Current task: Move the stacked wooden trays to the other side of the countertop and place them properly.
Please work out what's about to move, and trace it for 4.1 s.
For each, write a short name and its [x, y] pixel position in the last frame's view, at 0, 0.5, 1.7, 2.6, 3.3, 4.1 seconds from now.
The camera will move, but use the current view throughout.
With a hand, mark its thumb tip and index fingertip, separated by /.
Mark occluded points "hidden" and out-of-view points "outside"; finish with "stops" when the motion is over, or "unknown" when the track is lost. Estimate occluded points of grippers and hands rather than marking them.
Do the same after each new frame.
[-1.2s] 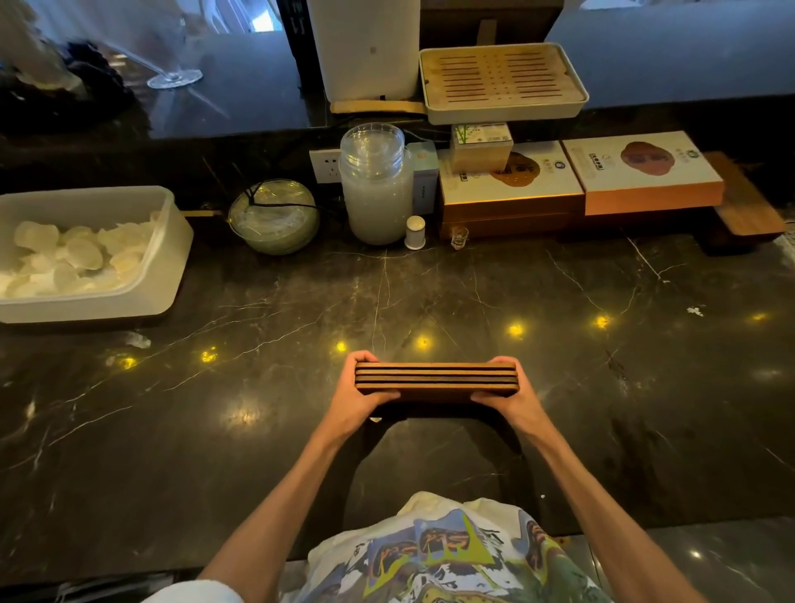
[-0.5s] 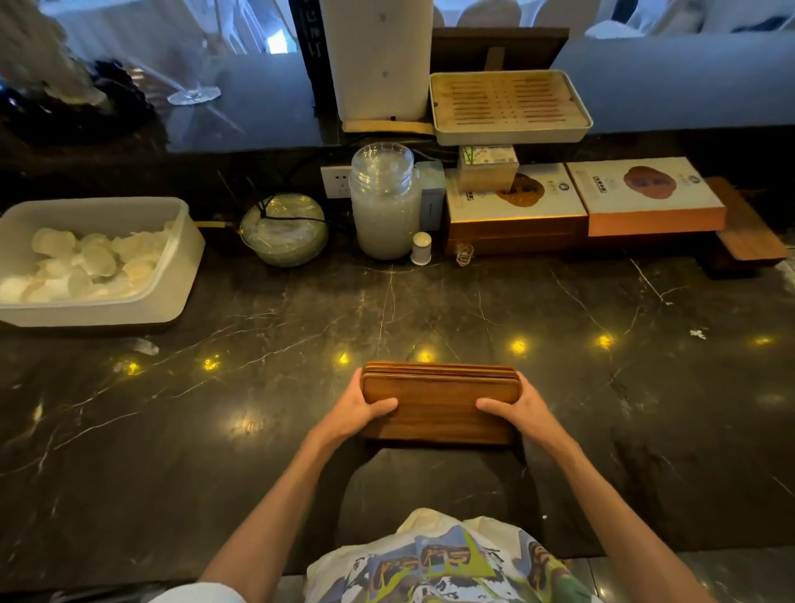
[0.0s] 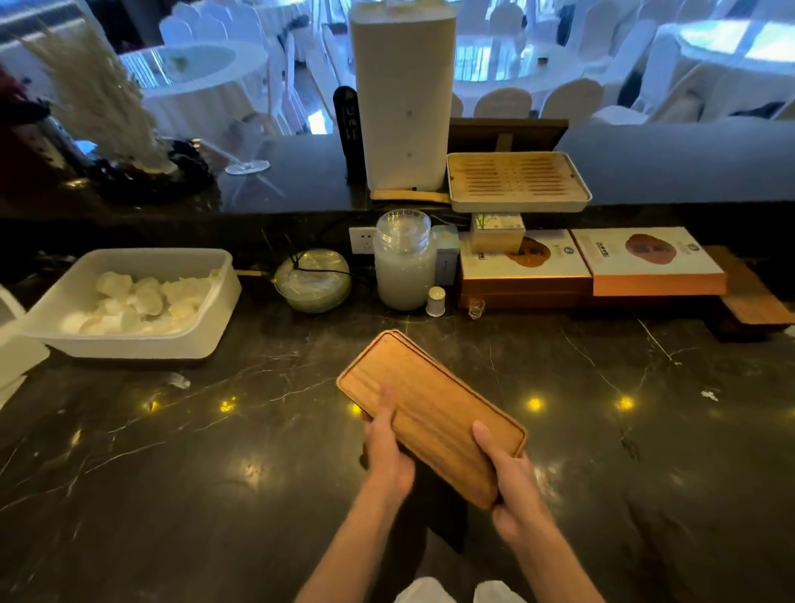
stack of wooden trays: [431, 415] [430, 475] outside outside outside [748, 271]
left hand: [396, 387]/[392, 393] [420, 419]/[451, 423] outside outside outside [779, 292]/[759, 308]
right hand: [474, 428]/[489, 419] [429, 479]/[398, 432] outside outside outside [755, 271]/[753, 265]

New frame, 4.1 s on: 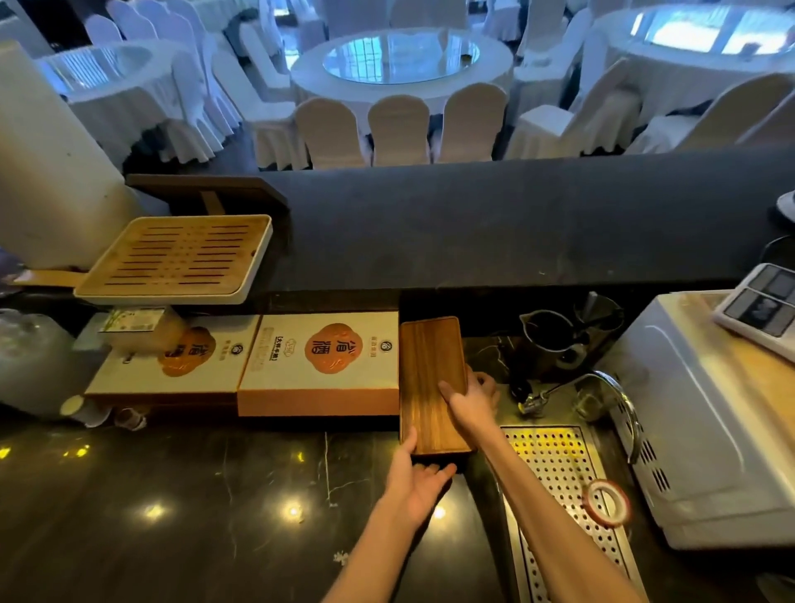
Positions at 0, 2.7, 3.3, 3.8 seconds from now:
left hand: [423, 430]/[429, 438] [421, 427]/[418, 415] [421, 457]/[397, 412] [410, 478]/[417, 416]
right hand: [441, 384]/[462, 367] [445, 445]/[460, 400] [446, 457]/[478, 395] [457, 475]/[453, 415]

